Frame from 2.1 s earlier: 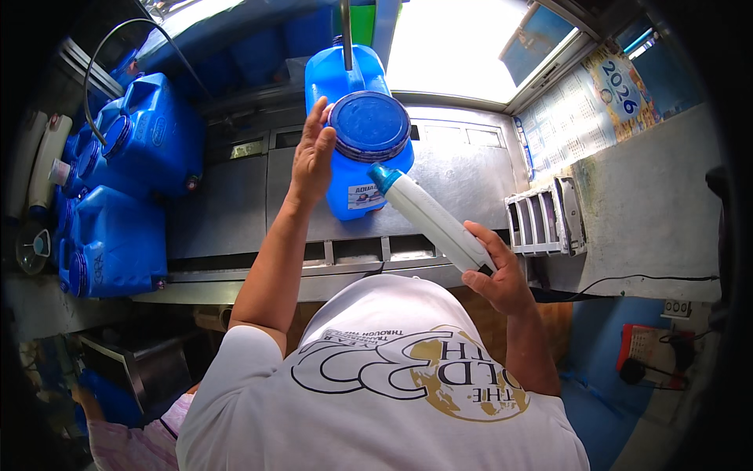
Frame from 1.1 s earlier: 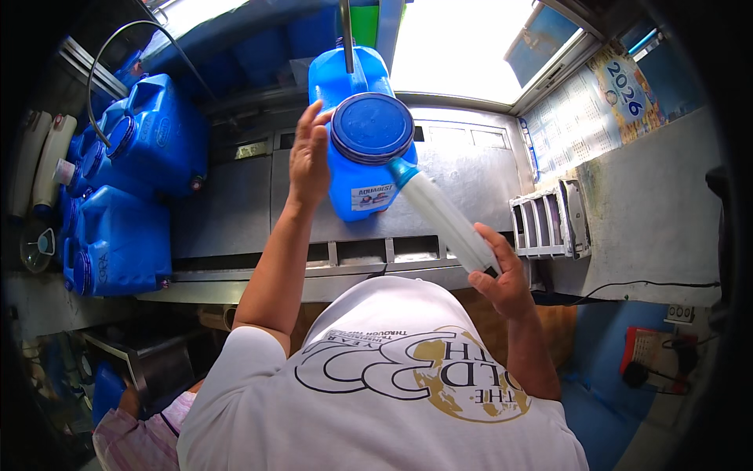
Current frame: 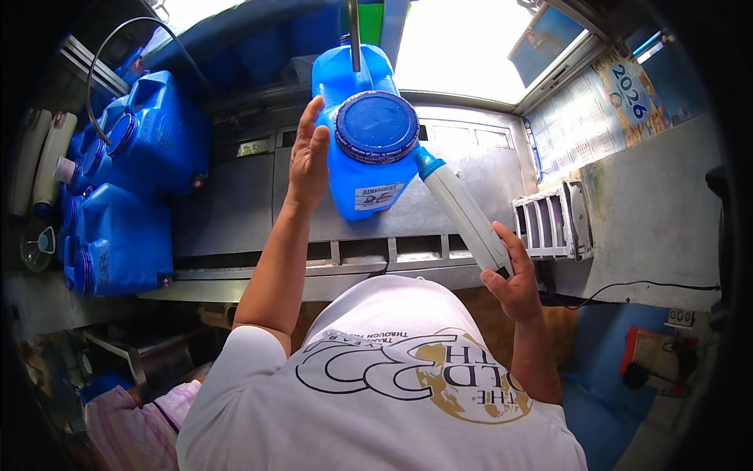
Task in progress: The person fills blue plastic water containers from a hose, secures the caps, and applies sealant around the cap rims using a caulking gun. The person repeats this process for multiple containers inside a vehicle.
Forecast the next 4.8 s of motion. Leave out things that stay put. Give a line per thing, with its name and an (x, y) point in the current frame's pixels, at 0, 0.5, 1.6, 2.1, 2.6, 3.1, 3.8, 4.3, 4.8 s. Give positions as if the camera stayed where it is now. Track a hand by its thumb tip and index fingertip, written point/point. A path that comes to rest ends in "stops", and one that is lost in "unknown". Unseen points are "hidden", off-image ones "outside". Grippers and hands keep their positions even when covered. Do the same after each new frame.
white heat gun with blue nozzle: (462, 212) (473, 208) (465, 182) (484, 196) (472, 204) (486, 181) (488, 112) (454, 72) (452, 63)
left hand: (317, 126)/(323, 102) (326, 134)/(327, 104) (328, 159)/(324, 122) (329, 151)/(329, 116) (381, 174)/(332, 110) (371, 172)/(328, 110) (381, 171)/(326, 102) (348, 157)/(290, 107) (384, 183)/(325, 109)
right hand: (483, 274)/(495, 226) (504, 268)/(508, 213) (532, 236)/(498, 161) (533, 255)/(519, 190) (511, 263)/(508, 209) (531, 235)/(518, 179) (538, 146)/(511, 100) (497, 88)/(463, 51) (493, 78)/(460, 45)

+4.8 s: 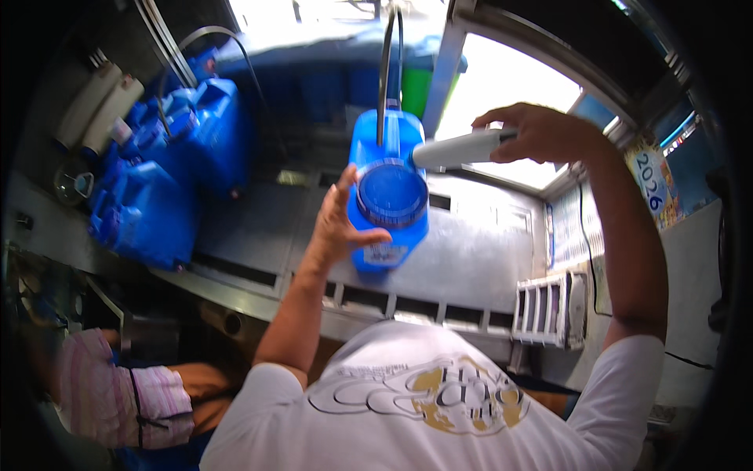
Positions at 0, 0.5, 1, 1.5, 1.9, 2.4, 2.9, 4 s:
white heat gun with blue nozzle: (462, 148) (559, 215) (581, 301) (584, 298) (588, 307) stops
left hand: (389, 242)/(355, 167) (387, 238)/(356, 173) (389, 233)/(358, 175) (389, 231)/(352, 175) (394, 228)/(354, 167) (403, 229)/(363, 170) (389, 230)/(360, 164) (363, 226)/(326, 160)
right hand: (497, 165)/(477, 131) (586, 243)/(575, 223) (584, 323)/(586, 313) (573, 322)/(591, 308) (610, 187)/(608, 128) (392, 185)/(404, 159) (398, 184)/(406, 164) (405, 187)/(410, 166)

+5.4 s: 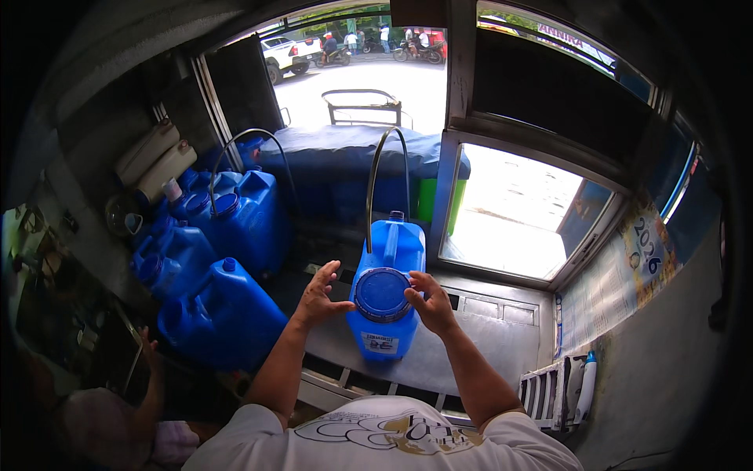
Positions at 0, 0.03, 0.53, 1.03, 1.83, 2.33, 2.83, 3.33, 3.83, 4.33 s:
blue water container with cap and label: (389, 288) (389, 288) (392, 285) (392, 283) (388, 281) (389, 285) (389, 288) (382, 315) (376, 338) (386, 340)
open blue water container with red tap: (221, 316) (221, 316) (221, 316) (221, 316) (221, 316) (221, 316) (276, 259) (291, 267) (339, 241) (352, 248)
left hand: (363, 316)/(346, 261) (360, 316)/(341, 262) (395, 325)/(392, 265) (397, 324)/(398, 269) (389, 323)/(405, 272) (279, 273)/(233, 244) (277, 275)/(250, 235) (275, 279)/(243, 248) (335, 261)/(299, 232) (363, 332)/(364, 310)
right hand: (400, 290)/(407, 271) (403, 290)/(408, 272) (389, 286)/(398, 261) (391, 292)/(400, 264) (388, 302)/(405, 270) (388, 248)/(417, 234) (399, 247)/(418, 238) (384, 292)/(387, 266) (374, 333)/(362, 304) (447, 363)/(442, 314)

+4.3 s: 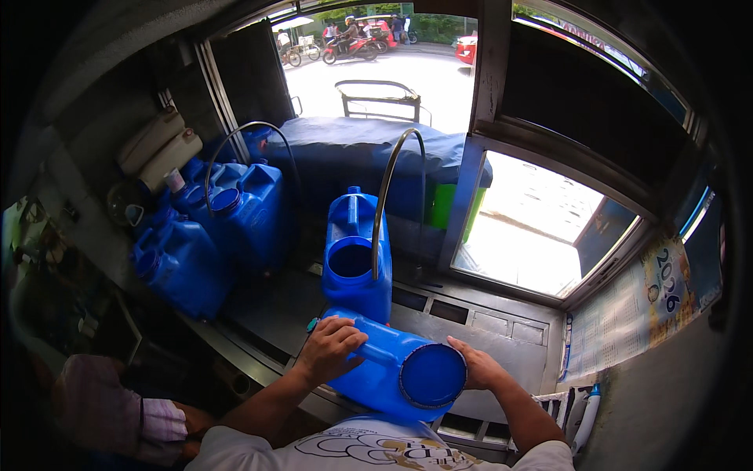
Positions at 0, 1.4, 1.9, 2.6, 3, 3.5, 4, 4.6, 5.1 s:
blue water container with cap and label: (388, 367) (228, 289) (217, 283) (216, 283) (216, 280) (210, 283) stops
open blue water container with red tap: (356, 256) (356, 256) (356, 256) (356, 256) (356, 256) (356, 256) (362, 258) (374, 286) (379, 292)
left hand: (364, 358)/(366, 337) (209, 265)/(203, 247) (199, 257)/(198, 239) (197, 258)/(194, 243) (203, 249)/(199, 234) (273, 286)/(259, 250) (368, 290)/(320, 247) (366, 351)/(329, 297) (366, 368)/(335, 307)
right hand: (450, 390)/(450, 339) (244, 303)/(268, 296) (219, 303)/(253, 305) (229, 316)/(253, 307) (380, 389)/(396, 382) (421, 380)/(425, 382) (390, 288)/(394, 281) (436, 288)/(436, 296) (439, 274)/(438, 283)

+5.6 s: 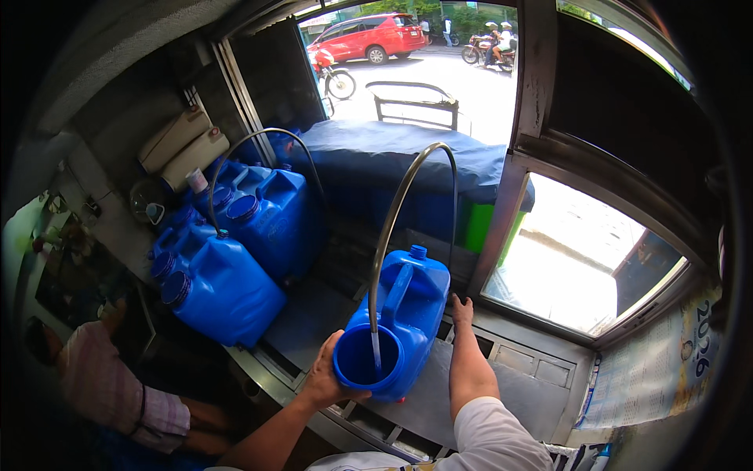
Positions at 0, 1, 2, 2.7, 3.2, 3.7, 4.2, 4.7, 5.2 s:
open blue water container with red tap: (394, 324) (404, 329) (418, 332) (405, 331) (411, 334) (405, 327) (406, 332) (408, 332) (412, 341)
left hand: (368, 399)/(341, 332) (379, 386)/(353, 321) (401, 384)/(378, 316) (392, 363)/(373, 312) (388, 356)/(354, 299) (377, 343)/(348, 294) (381, 348)/(346, 293) (382, 348)/(354, 297) (388, 361)/(357, 303)
right hand: (451, 294)/(467, 297) (430, 373)/(439, 364) (431, 421)/(449, 411) outside outside outside outside outside outside

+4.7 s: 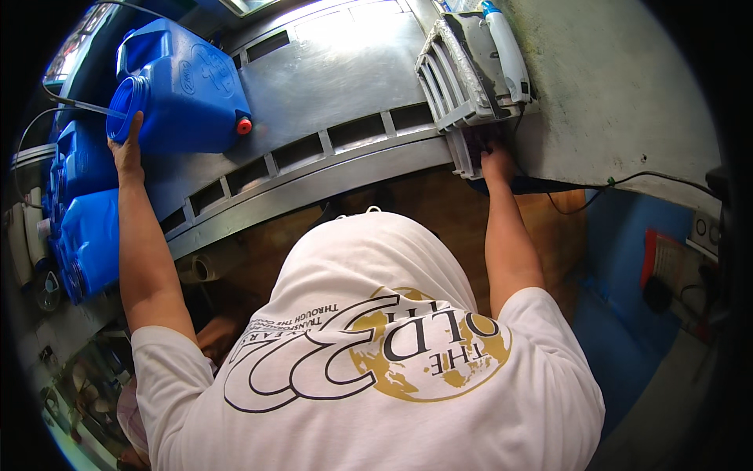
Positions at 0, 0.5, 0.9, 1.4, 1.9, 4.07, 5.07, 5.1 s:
purple plastic seal sleeve: hidden (474, 143) (398, 135) (296, 159) (274, 154) (263, 128) (264, 142) (263, 140)
left hand: (142, 113)/(117, 119) (142, 113)/(115, 117) (202, 140)/(179, 137) (290, 163)/(296, 162) (263, 161)/(269, 161) (159, 170)/(152, 166) (265, 150)/(268, 152) (264, 149)/(268, 151)
right hand: (483, 150)/(489, 143) (481, 152)/(477, 148) (412, 148)/(402, 142) (299, 165)/(300, 160) (276, 153)/(280, 148) (260, 140)/(266, 128) (491, 71)/(508, 53) (518, 77)/(538, 60)

